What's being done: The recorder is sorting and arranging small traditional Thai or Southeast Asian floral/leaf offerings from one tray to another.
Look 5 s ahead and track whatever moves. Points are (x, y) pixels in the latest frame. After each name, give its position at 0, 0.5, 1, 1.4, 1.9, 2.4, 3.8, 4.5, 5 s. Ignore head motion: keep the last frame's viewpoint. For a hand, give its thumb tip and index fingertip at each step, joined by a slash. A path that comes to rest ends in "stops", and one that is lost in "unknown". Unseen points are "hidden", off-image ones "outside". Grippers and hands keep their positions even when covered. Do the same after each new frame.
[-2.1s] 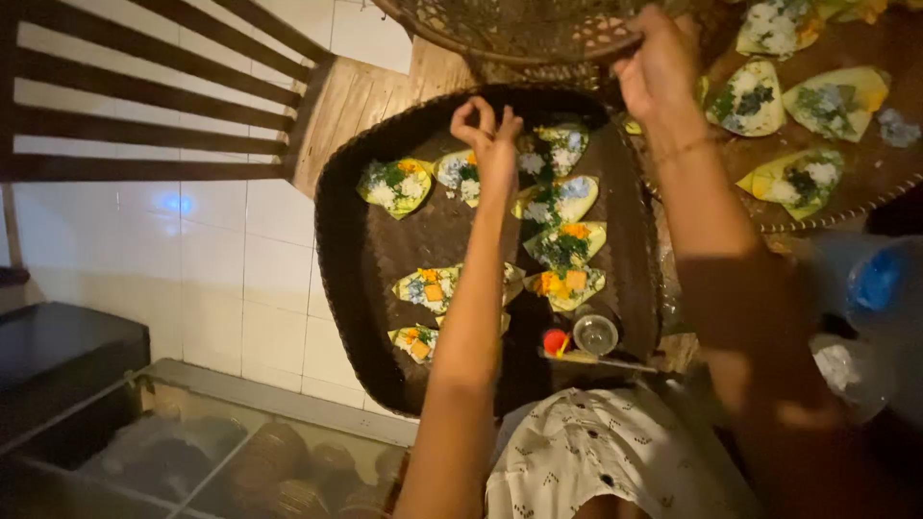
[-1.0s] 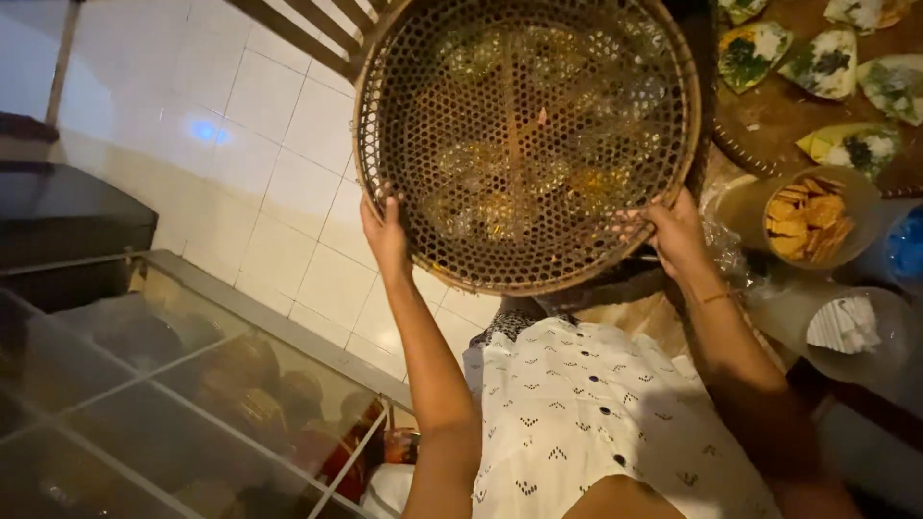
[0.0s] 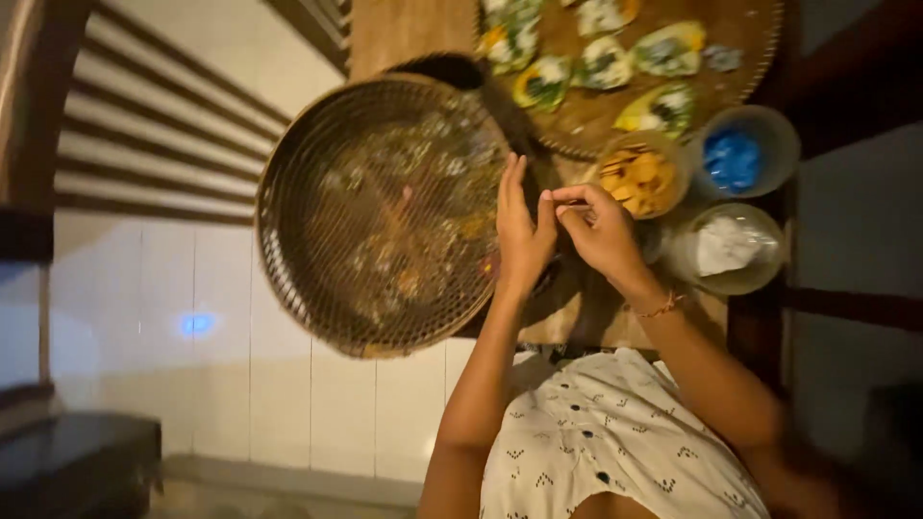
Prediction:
leaf offering with orange, green and white filling: hidden hidden (520, 44) (530, 49) outside (494, 20) (358, 141) (345, 147) (345, 147)
left hand: (544, 193)/(521, 158) (598, 76)/(589, 50) (502, 16)/(492, 11) (517, 12)/(496, 13) outside outside (327, 100)/(325, 93) outside outside
right hand: (562, 208)/(556, 199) (620, 80)/(610, 83) (550, 27)/(550, 28) (576, 13)/(577, 12) (634, 15)/(631, 11) (543, 21)/outside (414, 84)/(421, 84) outside/(665, 1) outside

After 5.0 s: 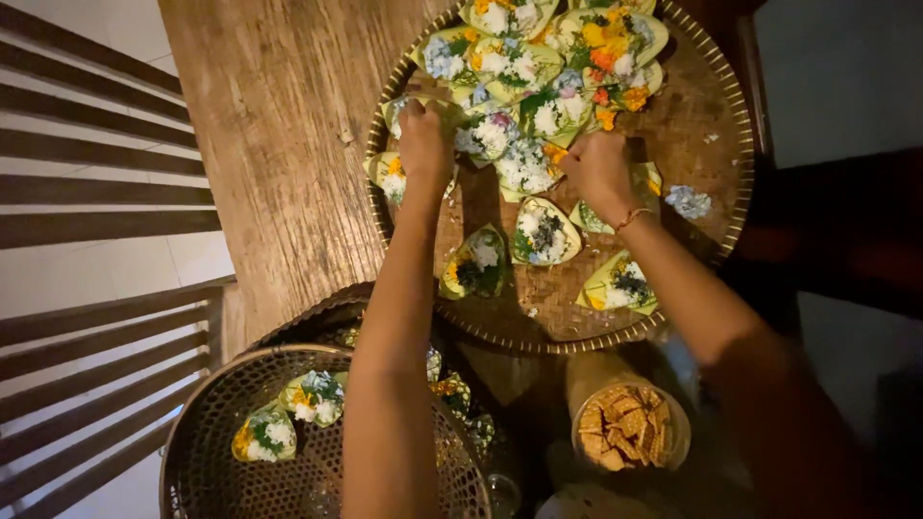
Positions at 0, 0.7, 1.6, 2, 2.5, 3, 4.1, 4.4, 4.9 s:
leaf offering with white and purple petals: (437, 137) (435, 155) (289, 454) (293, 449) (252, 480) (264, 490) stops
leaf offering with white petals and orange tip: (529, 166) (543, 195) (313, 510) outside (303, 518) outside stops
leaf offering with pale green shreds: (392, 174) (392, 174) (392, 174) (392, 174) (392, 174) (392, 174) (397, 187) (358, 312) outside
leaf offering with orange, green and white filling: (405, 114) (405, 114) (405, 114) (405, 114) (405, 114) (405, 114) (418, 117) (390, 192) (329, 412)
left hand: (442, 129)/(436, 113) (431, 136)/(434, 130) outside outside outside (327, 383)/(312, 366) (334, 178)/(336, 176) (266, 330)/(271, 321) outside
right hand: (565, 156)/(577, 165) (589, 189)/(592, 191) (320, 483)/(325, 469) (300, 496)/(302, 487) (316, 488)/(303, 477) (392, 358)/(382, 343) (454, 101)/(471, 117) (419, 194)/(430, 187) (324, 425)/(327, 416)

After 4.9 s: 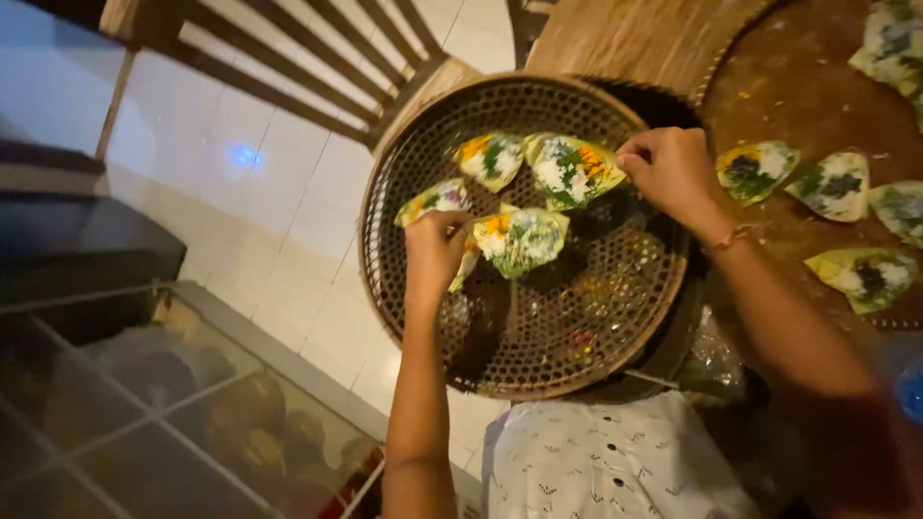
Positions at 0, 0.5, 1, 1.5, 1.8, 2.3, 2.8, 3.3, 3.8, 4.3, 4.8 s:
leaf offering with pale green shreds: (519, 239) (509, 231) (506, 226) (527, 206) stops
leaf offering with orange, green and white filling: (574, 169) (584, 212) (565, 220) (601, 197) stops
leaf offering with dark flower centre: (756, 170) (756, 170) (756, 170) (756, 170) (756, 170) (793, 150) (799, 141) (687, 214) (602, 262) (601, 262) (625, 254)
left hand: (464, 232)/(468, 217) (466, 230)/(466, 223) (462, 221)/(454, 204) (505, 186)/(500, 169) (687, 156)/(692, 130) (756, 131)/(755, 130) (747, 113)/(754, 107) (657, 164)/(660, 160) (566, 253)/(567, 240) (580, 271)/(572, 251) (550, 297)/(542, 281)
right hand: (621, 157)/(624, 154) (625, 198)/(612, 190) (572, 208)/(563, 178) (537, 252)/(522, 233) (633, 263)/(639, 262) (871, 146)/(862, 136) (875, 99)/(867, 107) (753, 205)/(756, 204) (650, 243)/(645, 242) (630, 265)/(618, 237) (583, 304)/(564, 257)

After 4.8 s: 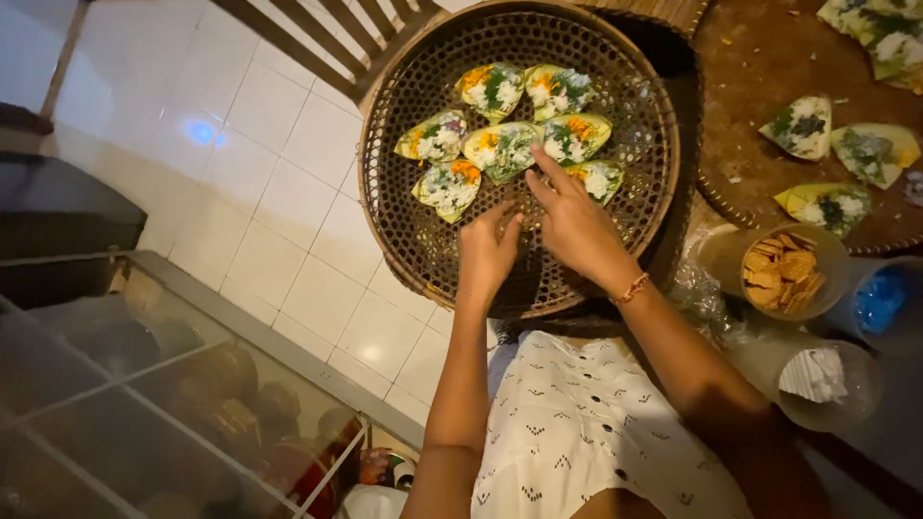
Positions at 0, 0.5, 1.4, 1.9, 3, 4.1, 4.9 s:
leaf offering with white petals and yellow tip: hidden hidden hidden hidden outside outside (737, 38)
leaf offering with blue hydrangea petals: hidden hidden hidden hidden (893, 17) outside outside
left hand: (518, 217)/(511, 204) (522, 230)/(511, 211) (601, 226)/(589, 209) (788, 133)/(803, 112) outside (781, 8)/(778, 11) (738, 70)/(730, 70)
right hand: (549, 218)/(530, 175) (542, 233)/(521, 200) (621, 226)/(608, 204) (784, 180)/(785, 163) (890, 38)/(882, 47) (852, 26)/(853, 30) (886, 9)/(878, 23)

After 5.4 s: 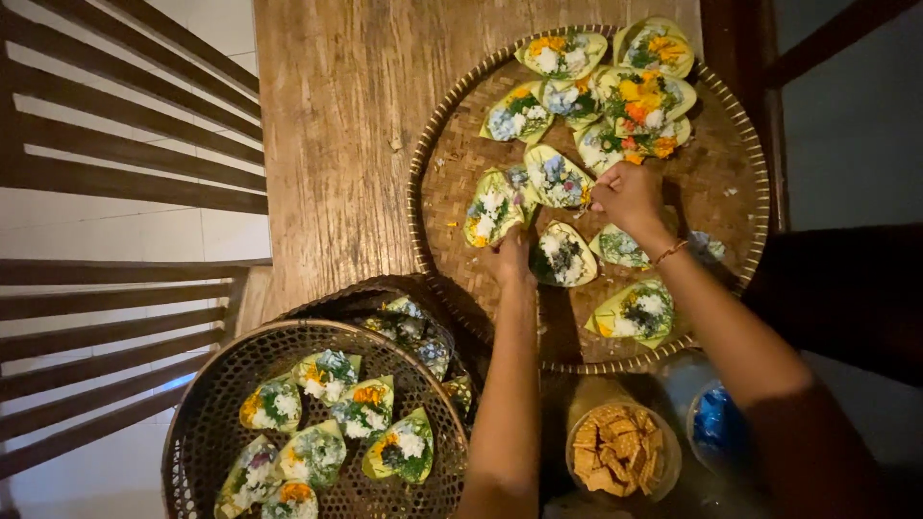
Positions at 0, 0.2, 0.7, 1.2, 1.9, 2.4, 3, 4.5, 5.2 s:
leaf offering with white petals and yellow tip: (490, 211) (488, 210) (485, 211) (367, 472) outside outside outside (307, 513) outside
leaf offering with green, white and lilac filling: (519, 190) (516, 189) (516, 203) outside outside outside outside outside outside
leaf offering with blue hydrangea petals: (558, 177) (556, 180) (568, 203) outside outside outside stops
left hand: (517, 221)/(512, 222) (517, 219)/(508, 219) (512, 228)/(492, 220) (406, 498)/(389, 480) outside outside outside outside outside
right hand: (595, 186)/(598, 188) (596, 189)/(600, 190) (621, 207)/(626, 206) (560, 448)/(559, 431) outside (346, 505)/(348, 497) (379, 498)/(371, 478) (383, 478)/(379, 470) outside/(336, 501)

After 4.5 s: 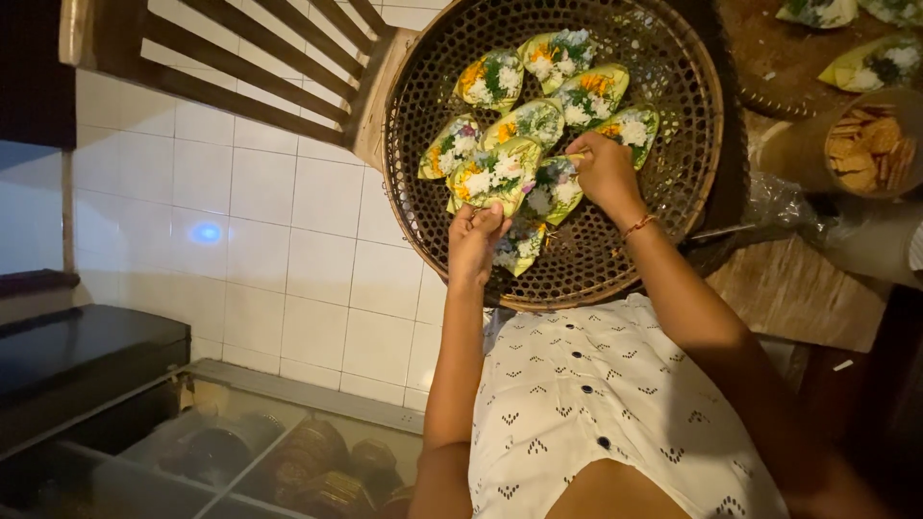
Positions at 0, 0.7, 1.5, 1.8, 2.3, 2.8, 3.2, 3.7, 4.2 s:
leaf offering with white petals and yellow tip: (493, 174) (440, 157) (454, 159) (467, 153) (493, 148) (493, 148) (478, 155) (580, 125) (848, 32)
leaf offering with green, white and lilac filling: (555, 189) (541, 195) (541, 195) (541, 195) (541, 195) (541, 195) (545, 176) (536, 175) (529, 174)
left hand: (497, 205)/(492, 207) (457, 196)/(447, 186) (464, 193)/(458, 186) (477, 187)/(472, 180) (497, 183)/(490, 178) (495, 183)/(487, 187) (485, 190)/(479, 184) (566, 162)/(560, 155) (796, 76)/(785, 68)
right hand: (575, 160)/(571, 154) (568, 169)/(553, 142) (561, 203)/(533, 152) (597, 185)/(569, 132) (612, 175)/(594, 140) (587, 194)/(579, 182) (565, 218)/(534, 195) (651, 159)/(647, 132) outside

